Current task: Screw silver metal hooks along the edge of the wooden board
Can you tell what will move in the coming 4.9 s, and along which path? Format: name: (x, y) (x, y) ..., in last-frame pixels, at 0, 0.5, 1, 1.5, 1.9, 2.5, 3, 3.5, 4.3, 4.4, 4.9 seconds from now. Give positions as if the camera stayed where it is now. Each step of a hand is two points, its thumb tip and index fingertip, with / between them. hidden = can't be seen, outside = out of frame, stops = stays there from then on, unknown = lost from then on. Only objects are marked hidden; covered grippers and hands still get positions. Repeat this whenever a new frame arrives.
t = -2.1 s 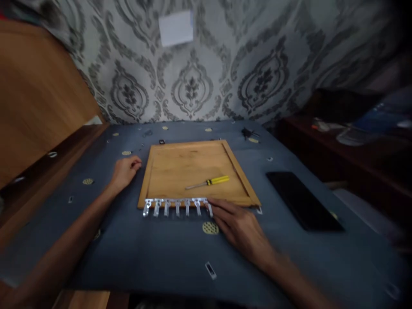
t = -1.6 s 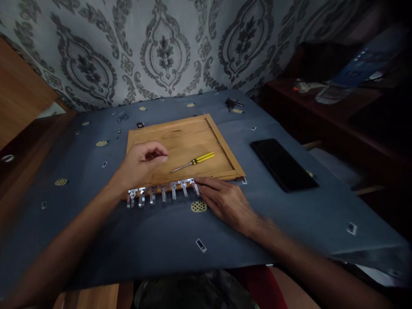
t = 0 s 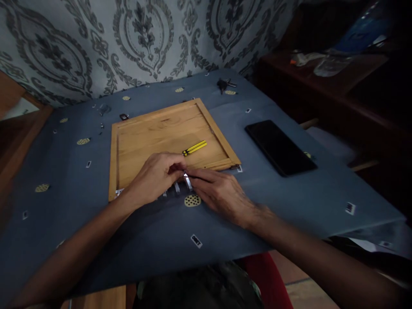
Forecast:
yellow and black screwdriver: (186, 152) (186, 152) (186, 152) (186, 152) (186, 152) (186, 152) (186, 152) (187, 153) (203, 151) (202, 142) (199, 154)
left hand: (179, 173)/(184, 174) (180, 174)/(183, 175) (182, 171)/(185, 176) (181, 167)/(182, 170) (188, 191)/(178, 179) (188, 189)/(180, 180) (190, 190)/(181, 181) stops
right hand: (195, 183)/(185, 186) (195, 183)/(186, 187) (194, 184)/(185, 187) (194, 184)/(183, 185) (193, 184)/(183, 182) (193, 184)/(182, 182) (202, 173)/(189, 169) (203, 152)/(194, 148) (220, 101)/(219, 124) (210, 119)/(213, 124) (201, 142)/(205, 145)

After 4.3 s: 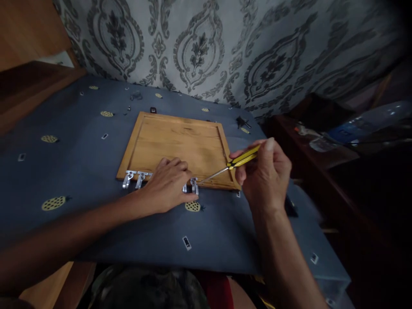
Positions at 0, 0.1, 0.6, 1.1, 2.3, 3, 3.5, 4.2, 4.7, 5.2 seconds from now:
yellow and black screwdriver: (234, 164) (235, 157) (233, 165) (226, 166) (225, 166) (216, 158) (217, 161) (216, 159) (231, 156) (224, 158)
right hand: (268, 133)/(251, 149) (250, 142)/(244, 147) (240, 156)/(233, 160) (229, 158)/(225, 161) (223, 161)/(225, 165) (208, 155)/(214, 159) (210, 161)/(212, 159) (206, 158)/(212, 160) (226, 152)/(228, 151) (217, 153)/(221, 154)

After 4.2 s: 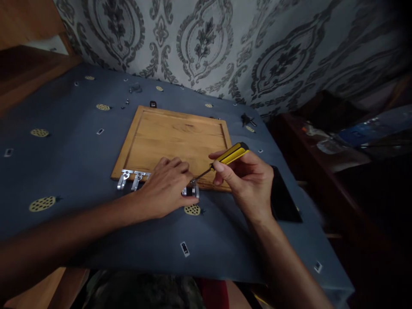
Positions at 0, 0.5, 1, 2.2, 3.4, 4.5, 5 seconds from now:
yellow and black screwdriver: (221, 162) (238, 161) (230, 162) (226, 165) (229, 163) (225, 169) (231, 163)
right hand: (210, 162)/(216, 163) (232, 154)/(234, 154) (223, 156)/(226, 156) (215, 166)/(224, 165) (219, 160)/(225, 164) (208, 173)/(219, 172) (223, 159)/(230, 165)

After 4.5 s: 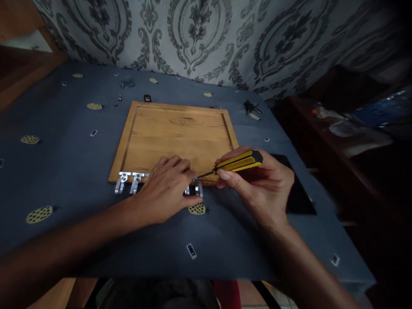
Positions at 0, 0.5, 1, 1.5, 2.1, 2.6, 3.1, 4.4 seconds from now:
yellow and black screwdriver: (229, 167) (236, 159) (231, 161) (229, 165) (231, 166) (237, 161) (231, 162) (258, 158)
right hand: (210, 172)/(223, 170) (227, 156)/(235, 161) (215, 163)/(226, 163) (212, 168)/(219, 166) (211, 168)/(225, 166) (225, 157)/(231, 161) (215, 164)/(224, 157) (248, 151)/(246, 154)

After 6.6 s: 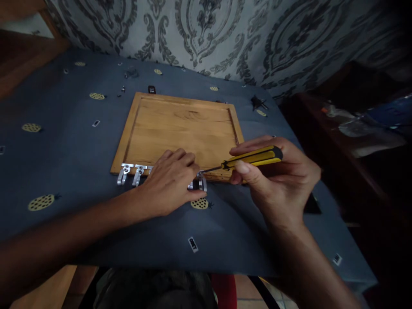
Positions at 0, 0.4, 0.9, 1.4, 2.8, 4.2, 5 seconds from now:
yellow and black screwdriver: (241, 161) (262, 154) (245, 157) (243, 159) (242, 163) (238, 163) (237, 163)
right hand: (229, 161)/(239, 168) (264, 144)/(264, 151) (240, 148)/(246, 158) (238, 155)/(244, 150) (225, 162)/(243, 163) (230, 164)/(229, 159) (227, 167)/(227, 166)

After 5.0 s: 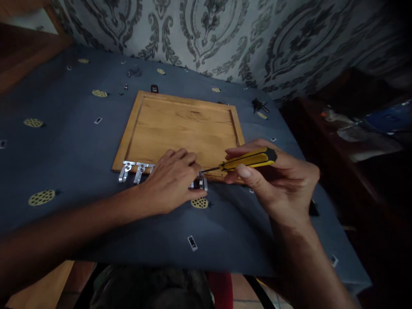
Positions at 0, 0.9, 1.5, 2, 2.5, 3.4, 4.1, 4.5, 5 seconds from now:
yellow and black screwdriver: (239, 163) (245, 158) (239, 161) (240, 160) (252, 160) (242, 162) (241, 162) (238, 160) (244, 156)
right hand: (230, 166)/(230, 165) (238, 153)/(238, 161) (230, 164)/(230, 159) (220, 161)/(232, 167) (244, 158)/(244, 160) (228, 163)/(228, 158) (217, 164)/(228, 165) (221, 163)/(225, 159) (235, 155)/(238, 149)

